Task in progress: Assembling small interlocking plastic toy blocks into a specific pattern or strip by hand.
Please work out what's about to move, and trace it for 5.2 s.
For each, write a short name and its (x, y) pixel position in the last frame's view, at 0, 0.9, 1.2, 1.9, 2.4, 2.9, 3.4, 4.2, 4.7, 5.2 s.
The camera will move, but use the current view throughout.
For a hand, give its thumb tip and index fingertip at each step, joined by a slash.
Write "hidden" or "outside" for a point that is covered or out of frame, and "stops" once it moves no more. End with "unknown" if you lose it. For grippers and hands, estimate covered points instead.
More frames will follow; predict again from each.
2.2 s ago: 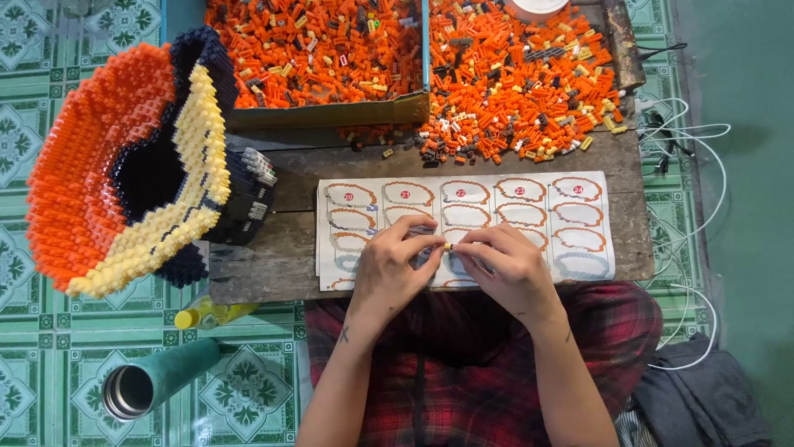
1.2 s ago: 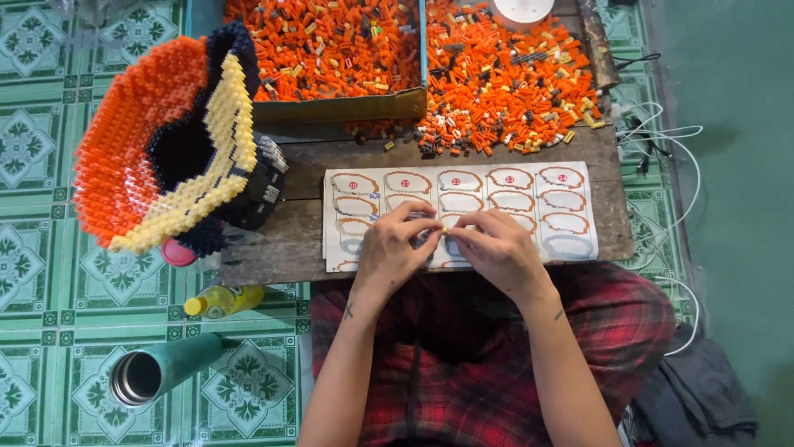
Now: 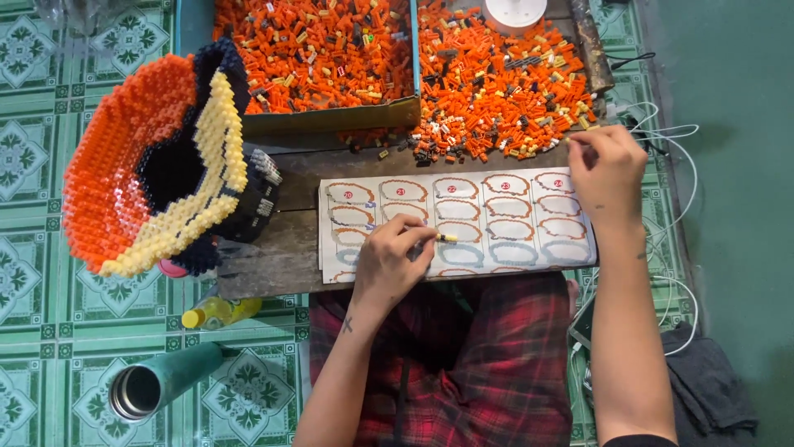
yellow and black block strip: (444, 237) (444, 239) (443, 239) (449, 236) (449, 235) (449, 235) (450, 235) (445, 232) (451, 229) (470, 241)
left hand: (431, 242)/(433, 240) (431, 242)/(438, 235) (440, 247)/(447, 242) (439, 238)/(446, 234) (439, 238)/(446, 235) (437, 239)/(446, 234) (438, 239)/(447, 234) (431, 250)/(435, 231) (434, 248)/(444, 226) (450, 253)/(463, 244)
right hand: (573, 145)/(571, 140) (484, 228)/(476, 222) (476, 227)/(467, 224) (469, 232)/(462, 230) (464, 235)/(457, 233) (462, 234)/(452, 233) (464, 236)/(454, 219) (587, 143)/(586, 126) (571, 155)/(561, 140) (483, 230)/(473, 224)

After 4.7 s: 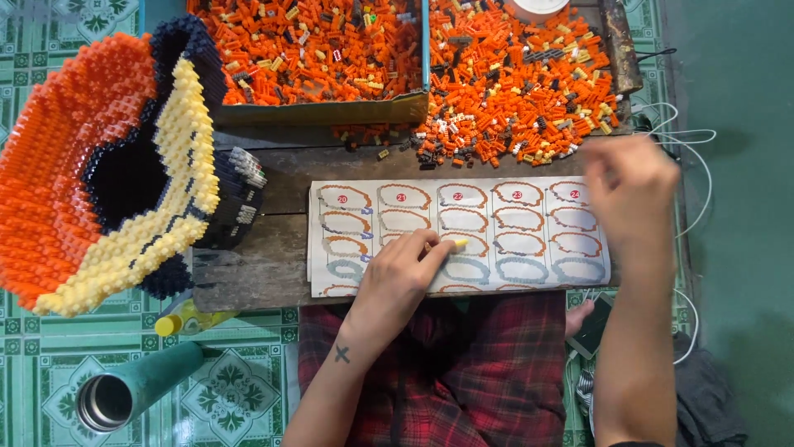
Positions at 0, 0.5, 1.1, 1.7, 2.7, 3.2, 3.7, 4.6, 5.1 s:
yellow and black block strip: (458, 243) (480, 259) (459, 252) (460, 250) (454, 243) (464, 249) (434, 243) (418, 256) (428, 261)
left hand: (438, 263)/(450, 240) (458, 274)/(474, 266) (458, 253)/(456, 227) (461, 252)/(459, 232) (455, 247)/(450, 205) (461, 237)/(458, 228) (411, 257)/(411, 244) (403, 261)/(408, 252) (418, 257)/(415, 253)
right hand: (596, 164)/(586, 146) (493, 244)/(482, 237) (477, 245)/(476, 225) (468, 243)/(467, 227) (462, 238)/(461, 214) (466, 256)/(458, 235) (455, 258)/(447, 245) (441, 256)/(436, 240) (401, 159)/(394, 157)

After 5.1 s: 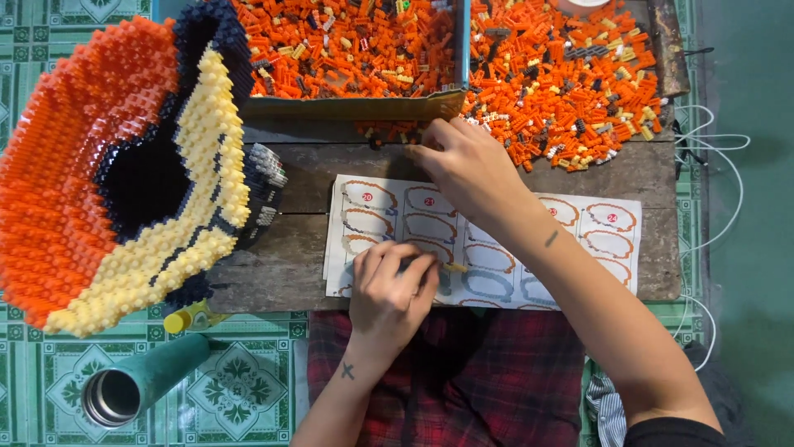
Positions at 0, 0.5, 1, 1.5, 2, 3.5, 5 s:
yellow and black block strip: (447, 266) (438, 261) (441, 265) (456, 264) (490, 262) (484, 235) (480, 240)
left hand: (436, 261)/(434, 257) (437, 268)/(419, 242) (449, 272)/(432, 248) (447, 274)/(445, 271) (475, 264)/(481, 250) (489, 251)/(490, 225) (486, 249)/(489, 231)
right hand: (423, 156)/(415, 154) (463, 198)/(454, 180) (481, 239)/(472, 229) (480, 237)/(475, 227) (490, 229)/(482, 219) (496, 230)/(491, 217) (484, 234)/(485, 225)

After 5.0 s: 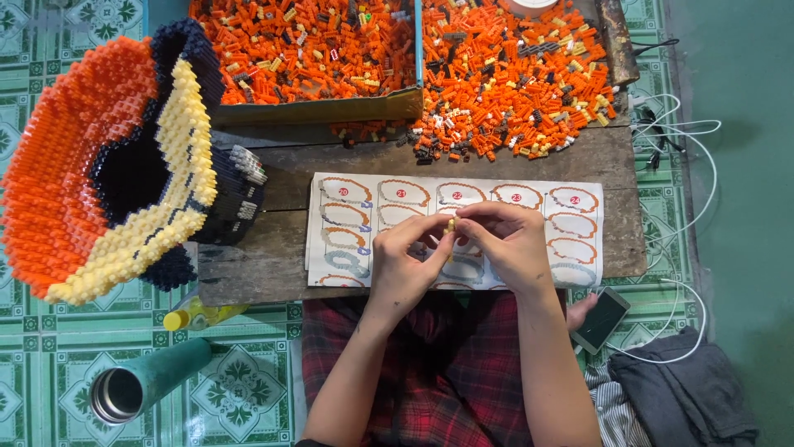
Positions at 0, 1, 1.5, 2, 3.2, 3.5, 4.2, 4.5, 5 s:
yellow and black block strip: (450, 227) (436, 231) (433, 237) (434, 239) (425, 236) (417, 231) (428, 244) (427, 245) (428, 250)
left hand: (454, 234)/(454, 216) (438, 231)/(430, 212) (421, 237)/(421, 223) (418, 236)/(419, 222) (425, 238)/(412, 224) (421, 240)/(410, 217) (419, 241)/(409, 218) (417, 243)/(407, 219) (417, 245)/(410, 226)
right hand: (456, 224)/(456, 215) (451, 224)/(456, 220) (446, 228)/(451, 225) (444, 225)/(449, 221) (441, 223)/(441, 219) (442, 229)/(439, 220) (611, 133)/(616, 123) (606, 124)/(613, 123) (558, 170)/(555, 161)

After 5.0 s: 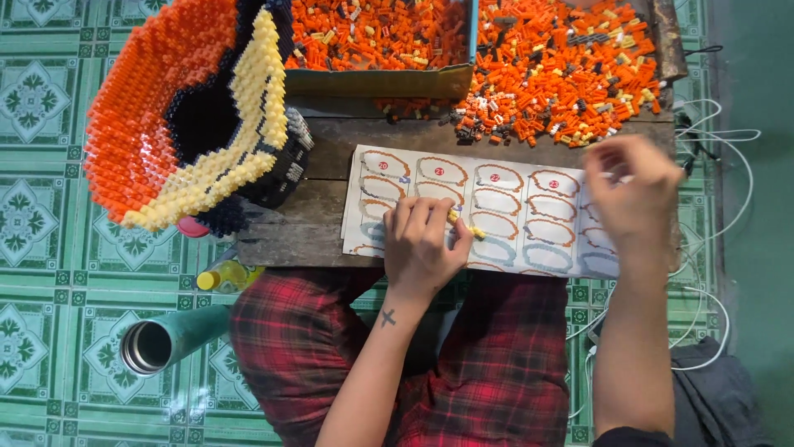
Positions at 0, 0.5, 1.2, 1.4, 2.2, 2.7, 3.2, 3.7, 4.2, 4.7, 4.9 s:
yellow and black block strip: (464, 225) (462, 225) (456, 221) (455, 217) (453, 209) stops
right hand: (595, 159)/(594, 149) (499, 196)/(493, 189) (497, 196)/(491, 187) (500, 194)/(494, 186) (458, 194)/(455, 193) (451, 193)/(449, 191) stops

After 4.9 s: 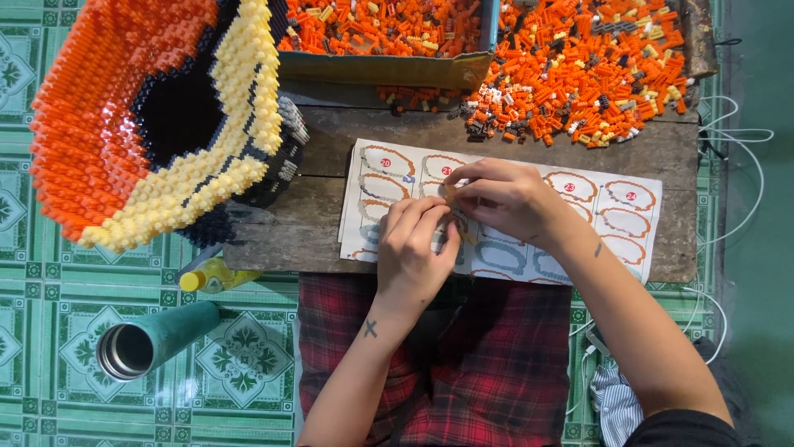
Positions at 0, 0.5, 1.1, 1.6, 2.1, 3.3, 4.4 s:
yellow and black block strip: (457, 215) (455, 214) (458, 217) (459, 193) (457, 184) (444, 174) (426, 172)
left hand: (454, 224)/(450, 211) (452, 224)/(450, 207) (464, 224)/(461, 198) (477, 194)/(472, 171) (472, 193)/(469, 173) (456, 166)/(451, 172) (225, 197)/(226, 193)
right hand: (459, 198)/(456, 196) (458, 197)/(455, 194) (478, 167)/(464, 159) (487, 169)/(482, 154) (484, 172)/(479, 162) (495, 153)/(488, 147) (663, 171)/(676, 154)

